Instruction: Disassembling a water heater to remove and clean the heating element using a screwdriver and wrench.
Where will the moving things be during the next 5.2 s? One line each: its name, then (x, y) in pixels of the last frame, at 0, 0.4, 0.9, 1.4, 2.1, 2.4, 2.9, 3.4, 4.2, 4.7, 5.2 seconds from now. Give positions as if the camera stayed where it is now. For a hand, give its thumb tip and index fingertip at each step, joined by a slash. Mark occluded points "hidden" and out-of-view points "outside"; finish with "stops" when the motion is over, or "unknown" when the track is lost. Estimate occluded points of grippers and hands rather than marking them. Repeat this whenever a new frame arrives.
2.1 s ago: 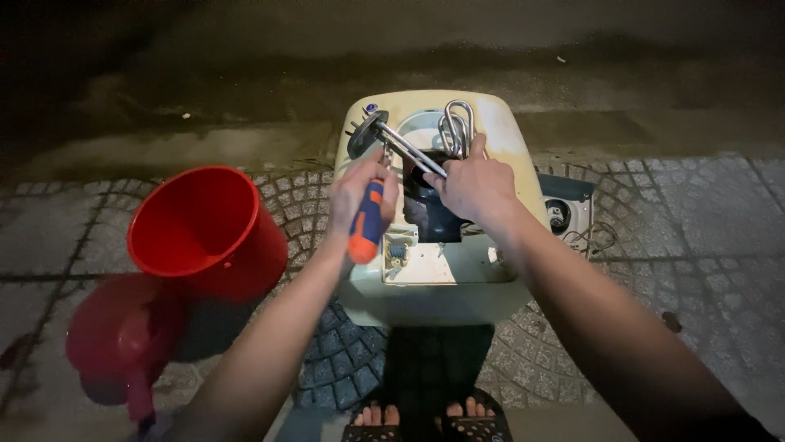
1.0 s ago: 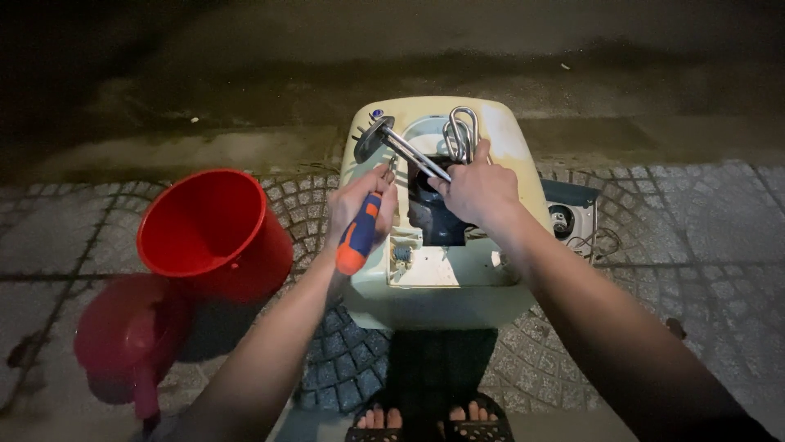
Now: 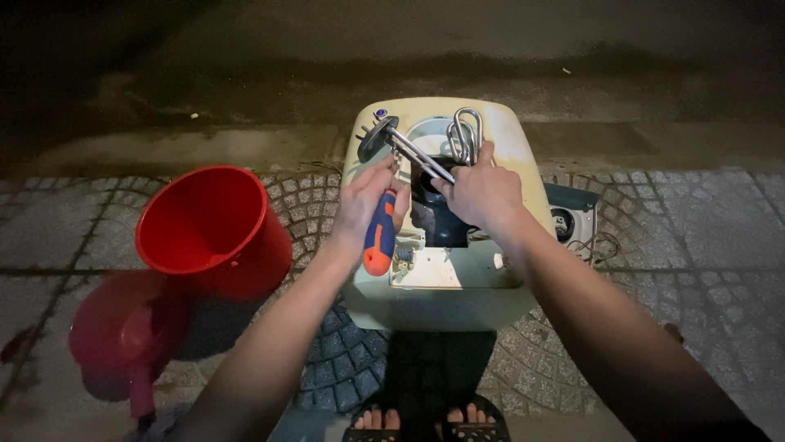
left hand: (406, 190)/(397, 193) (413, 193)/(403, 196) (410, 193)/(400, 198) (412, 193)/(404, 196) (417, 197)/(410, 200) (408, 191)/(403, 195) (413, 189)/(406, 194) (396, 183)/(389, 187) (408, 182)/(400, 171) (408, 191)/(404, 185) (409, 197)/(408, 192)

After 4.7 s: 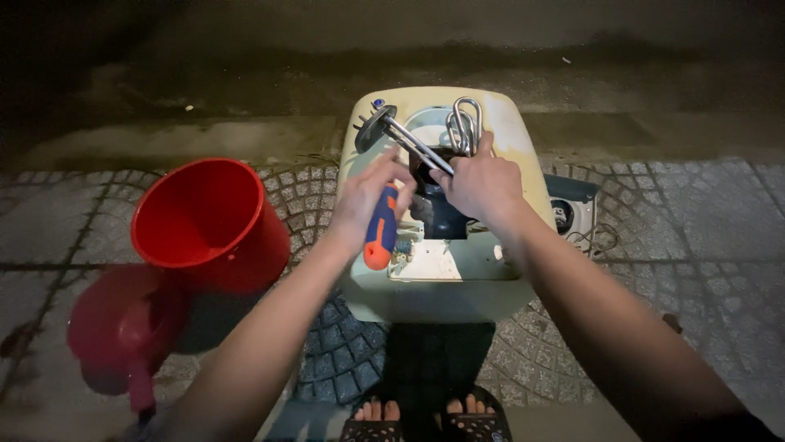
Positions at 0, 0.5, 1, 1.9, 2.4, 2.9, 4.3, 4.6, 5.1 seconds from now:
blue and orange screwdriver: (386, 209) (386, 212) (388, 211) (382, 208) (379, 206) (377, 205) (371, 206) (368, 205) (363, 204)
left hand: (407, 182)/(402, 176) (408, 189)/(406, 184) (406, 190)/(406, 184) (403, 182)/(403, 181) (397, 185)/(394, 184) (395, 177)/(394, 181) (396, 177)/(396, 186) (394, 178)/(394, 190) (390, 172)/(388, 183)

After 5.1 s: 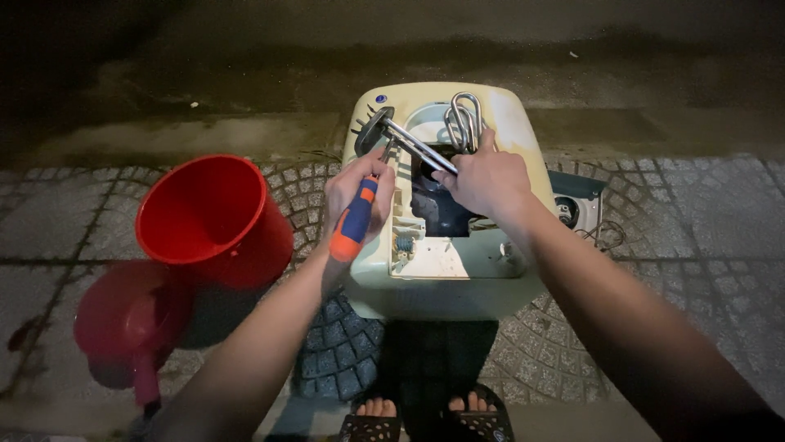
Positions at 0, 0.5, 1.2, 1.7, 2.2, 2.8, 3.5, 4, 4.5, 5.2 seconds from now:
blue and orange screwdriver: (363, 200) (367, 202) (371, 200) (373, 201) (376, 200) (380, 206) (411, 183) (416, 174) (396, 162) (388, 170)
coiled metal heating element: (433, 155) (433, 156) (433, 155) (436, 151) (438, 150) (443, 152) (474, 125) (474, 132) (476, 133) (484, 167)
left hand: (390, 168)/(389, 179) (396, 174)/(391, 184) (396, 172)/(393, 180) (398, 179)/(396, 185) (400, 185)/(397, 184) (407, 177)/(400, 178) (441, 161)/(426, 156) (445, 158)/(431, 150) (425, 145)/(422, 145) (429, 154)/(430, 163)
right hand: (439, 178)/(459, 173) (439, 179)/(459, 173) (441, 177)/(459, 170) (435, 168)/(473, 160) (440, 168)/(469, 160) (450, 172)/(464, 162) (479, 154)/(490, 150) (478, 159)/(490, 155) (468, 162)/(493, 165) (490, 202)/(502, 192)

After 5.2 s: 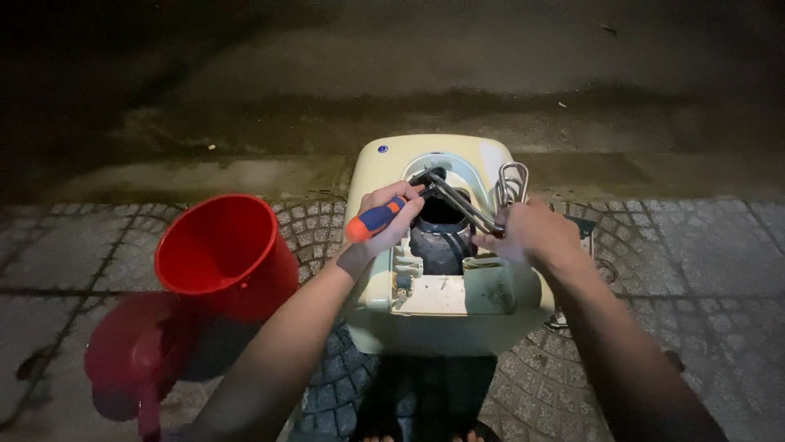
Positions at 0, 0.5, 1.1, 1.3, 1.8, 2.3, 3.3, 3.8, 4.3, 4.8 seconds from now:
blue and orange screwdriver: (388, 211) (385, 208) (391, 213) (390, 210) (396, 217) (399, 222) (397, 222) stops
coiled metal heating element: (475, 209) (474, 209) (473, 191) stops
left hand: (424, 198)/(425, 205) (424, 196)/(424, 203) (424, 204)/(425, 208) (423, 196)/(425, 204) (427, 208)/(428, 214) (433, 212)/(433, 216) (434, 214)/(432, 215) (435, 211)/(431, 213) (435, 211)/(436, 215) (428, 209)/(429, 214)
right hand: (480, 240)/(492, 232) (468, 207)/(491, 187) (462, 204)/(465, 198) (466, 202)/(466, 201) (467, 207)/(464, 202) (464, 214)/(463, 201) stops

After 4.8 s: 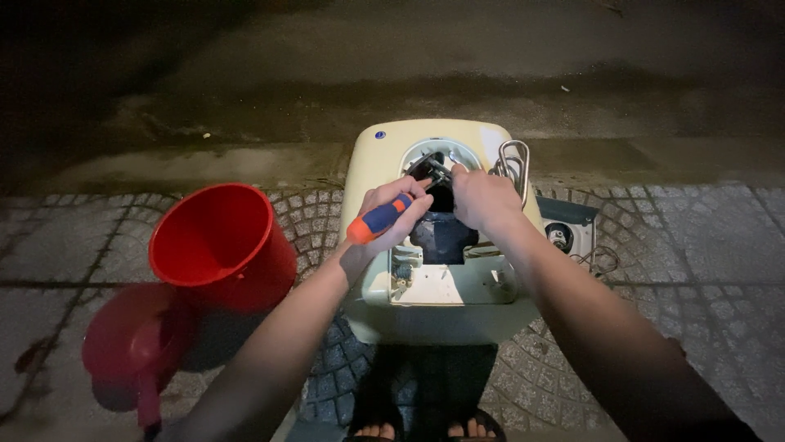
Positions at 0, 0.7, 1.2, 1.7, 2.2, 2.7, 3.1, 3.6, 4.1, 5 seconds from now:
blue and orange screwdriver: (392, 209) (392, 209) (344, 202) (325, 197) (331, 196) (347, 200) (361, 194) (384, 186) stops
coiled metal heating element: (477, 177) (477, 177) (477, 178) (487, 194) (477, 185) (483, 181) (471, 181) (476, 181) (466, 185) (465, 184)
small silver wrench: hidden hidden hidden (594, 110) (489, 152) (439, 180) (476, 143) (481, 164) (469, 166) (470, 166)
left hand: (429, 196)/(430, 202) (430, 194)/(431, 201) (393, 182)/(396, 186) (380, 185)/(359, 197) (376, 182)/(379, 177) (400, 182)/(398, 183) (418, 179)/(421, 183) (434, 162)/(434, 163) (422, 172)/(426, 175) (426, 168)/(431, 174)
right hand: (466, 201)/(464, 185) (457, 202)/(463, 189) (445, 199)/(464, 193) (552, 115)/(544, 117) (469, 201)/(480, 185) (443, 209)/(449, 208) (454, 209)/(472, 169) (480, 209)/(486, 190) (479, 202)/(476, 192) (479, 203)/(477, 192)

